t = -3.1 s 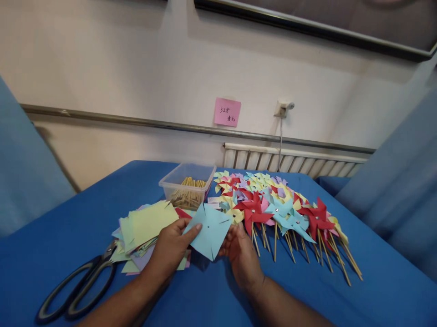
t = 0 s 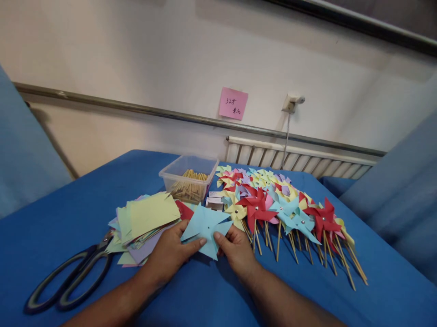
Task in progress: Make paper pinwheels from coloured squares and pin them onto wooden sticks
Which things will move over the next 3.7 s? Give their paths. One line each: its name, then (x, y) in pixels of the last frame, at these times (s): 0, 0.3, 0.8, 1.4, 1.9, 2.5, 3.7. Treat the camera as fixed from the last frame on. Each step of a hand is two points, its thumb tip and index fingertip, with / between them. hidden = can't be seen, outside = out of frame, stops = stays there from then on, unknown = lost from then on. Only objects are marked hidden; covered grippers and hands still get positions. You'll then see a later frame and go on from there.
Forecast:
light blue paper square with diagonal cuts: (208, 228) (206, 229) (207, 229) (208, 228) (208, 226) (198, 232) (199, 237)
left hand: (208, 238)/(204, 229) (208, 234)/(204, 232) (206, 228)/(204, 229) (195, 222)/(200, 236) (209, 238)/(211, 249) (205, 232)/(205, 232) (209, 241)/(209, 244)
right hand: (213, 233)/(213, 238) (214, 233)/(212, 241) (215, 232)/(214, 243) (215, 232)/(213, 244) (216, 231)/(212, 250) (217, 250)/(202, 240) (213, 244)/(212, 252)

